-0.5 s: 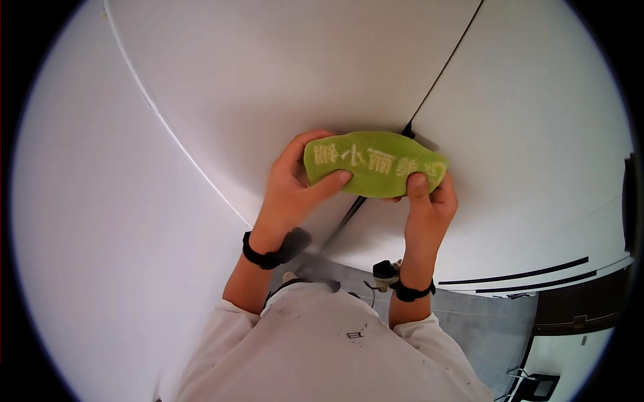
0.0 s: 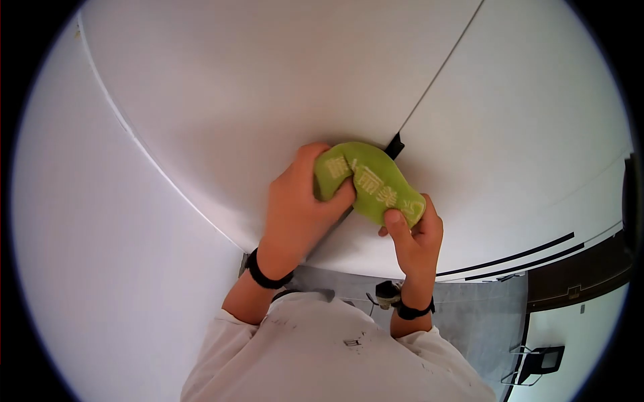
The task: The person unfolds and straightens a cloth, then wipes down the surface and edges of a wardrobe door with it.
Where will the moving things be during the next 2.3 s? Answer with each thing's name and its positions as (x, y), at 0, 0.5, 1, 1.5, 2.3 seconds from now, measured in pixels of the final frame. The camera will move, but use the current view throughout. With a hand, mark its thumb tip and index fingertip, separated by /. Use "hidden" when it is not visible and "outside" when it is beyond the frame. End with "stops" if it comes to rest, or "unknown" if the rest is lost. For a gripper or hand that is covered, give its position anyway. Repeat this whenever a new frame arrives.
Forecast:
green cloth with printed characters: (370, 181) (380, 185) (386, 194) (381, 178) (375, 172)
left hand: (348, 178)/(328, 147) (358, 177)/(347, 147) (359, 187)/(344, 164) (357, 176)/(336, 152) (343, 179)/(333, 147)
right hand: (390, 209)/(394, 202) (384, 222)/(399, 217) (382, 229)/(407, 228) (393, 212)/(402, 205) (412, 180)/(410, 178)

